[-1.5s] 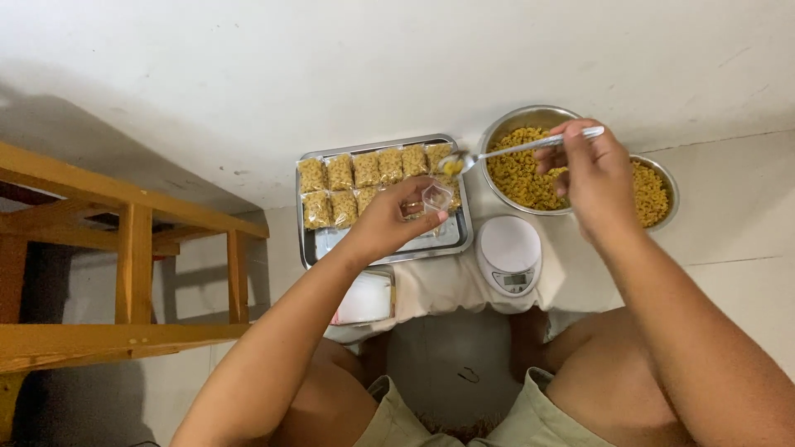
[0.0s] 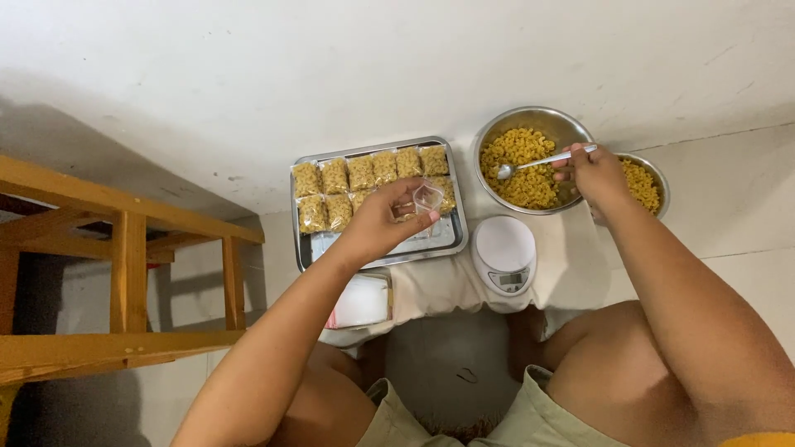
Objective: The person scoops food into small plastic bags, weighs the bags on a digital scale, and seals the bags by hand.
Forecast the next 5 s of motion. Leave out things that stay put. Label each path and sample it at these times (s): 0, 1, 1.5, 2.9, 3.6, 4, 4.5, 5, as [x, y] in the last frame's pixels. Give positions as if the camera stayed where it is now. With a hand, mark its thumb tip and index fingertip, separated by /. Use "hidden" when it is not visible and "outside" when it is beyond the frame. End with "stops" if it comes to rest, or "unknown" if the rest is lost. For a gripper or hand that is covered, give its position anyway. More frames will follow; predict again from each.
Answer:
long metal spoon: [547, 160] [514, 151] [553, 157] [537, 159] [525, 142] [525, 142] [550, 159] [543, 163]
right hand: [580, 146]/[563, 151] [562, 136]/[542, 142] [580, 142]/[570, 148] [573, 145]/[558, 149] [576, 125]/[558, 129] [570, 132]/[553, 137] [578, 146]/[565, 152] [573, 150]/[560, 155]

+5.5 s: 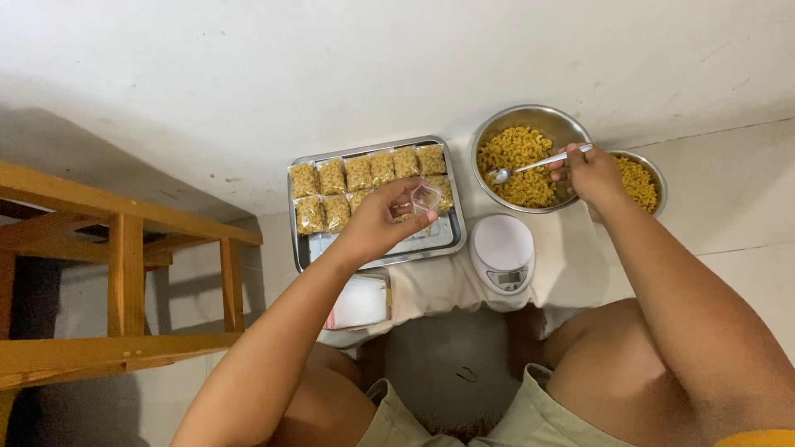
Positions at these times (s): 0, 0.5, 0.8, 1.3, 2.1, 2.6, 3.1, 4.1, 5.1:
long metal spoon: [542, 163] [534, 160] [545, 145] [504, 151] [536, 161] [544, 159] [546, 159] [505, 155] [543, 161]
right hand: [575, 147]/[559, 152] [569, 144]/[553, 151] [587, 131]/[570, 137] [553, 130]/[534, 142] [555, 148]/[546, 156] [569, 143]/[558, 153] [581, 143]/[564, 150] [547, 135]/[531, 148] [571, 145]/[557, 154]

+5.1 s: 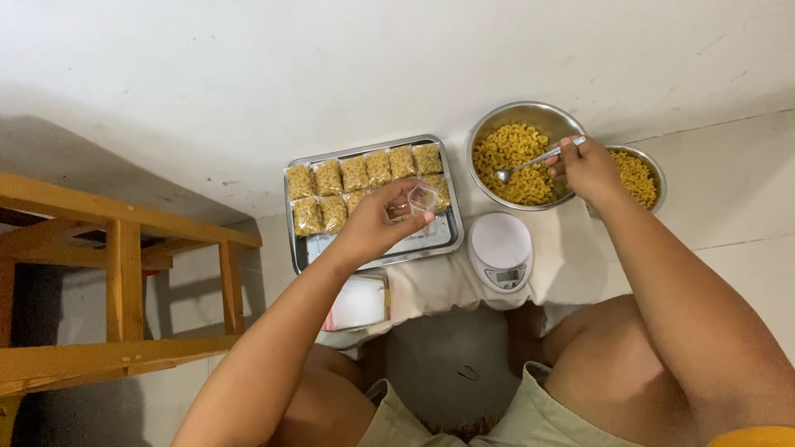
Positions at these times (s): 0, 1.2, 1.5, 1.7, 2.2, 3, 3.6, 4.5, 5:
long metal spoon: [539, 158] [539, 130] [506, 153] [510, 159] [544, 139] [553, 163] [551, 164] [542, 137] [532, 141]
left hand: [429, 218]/[423, 184] [436, 220]/[431, 190] [439, 222]/[434, 195] [438, 217]/[433, 181] [431, 211]/[422, 177] [433, 211]/[424, 179] [430, 212]/[422, 179] [443, 214]/[435, 179] [447, 215]/[438, 180]
right hand: [567, 141]/[554, 150] [585, 113]/[567, 119] [558, 126]/[539, 139] [558, 148]/[538, 147] [582, 122]/[565, 133] [589, 145]/[572, 154] [580, 146]/[566, 156] [594, 122]/[572, 124] [582, 127]/[561, 132]

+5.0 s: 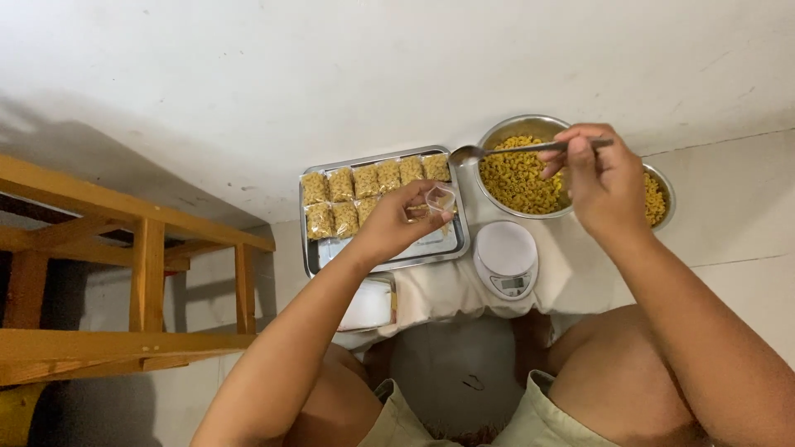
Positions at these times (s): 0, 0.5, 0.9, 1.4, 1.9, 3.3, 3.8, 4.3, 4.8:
long metal spoon: [532, 148] [574, 160] [557, 171] [557, 172] [560, 171] [535, 150] [545, 145] [551, 173] [560, 170]
right hand: [578, 135]/[560, 140] [601, 149]/[589, 155] [587, 162]/[575, 165] [587, 161]/[574, 164] [592, 159]/[578, 163] [581, 131]/[564, 139] [582, 137]/[565, 138] [578, 162]/[564, 166] [591, 157]/[578, 163]

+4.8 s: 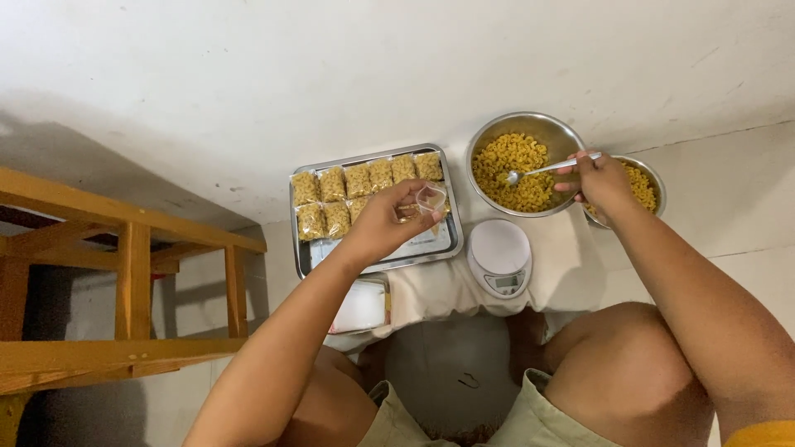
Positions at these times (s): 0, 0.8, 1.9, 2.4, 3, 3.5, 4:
long metal spoon: [553, 166] [534, 146] [552, 162] [539, 169] [535, 166] [542, 164] [527, 144]
right hand: [583, 153]/[570, 160] [579, 129]/[562, 133] [573, 150]/[563, 156] [573, 155]/[559, 160] [564, 156]/[553, 160] [576, 150]/[562, 155] [578, 127]/[558, 131]

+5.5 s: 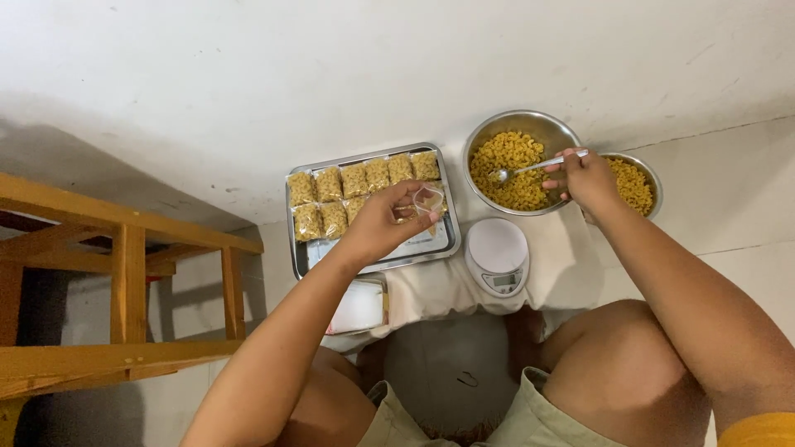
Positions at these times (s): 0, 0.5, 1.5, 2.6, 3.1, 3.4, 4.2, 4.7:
long metal spoon: [540, 165] [543, 151] [537, 138] [543, 164] [540, 165] [535, 164] [534, 141] [518, 150]
right hand: [572, 151]/[558, 157] [581, 139]/[567, 143] [579, 127]/[561, 131] [572, 152]/[563, 156] [571, 151]/[563, 155] [567, 152]/[557, 157] [579, 124]/[565, 132] [560, 156]/[549, 148]

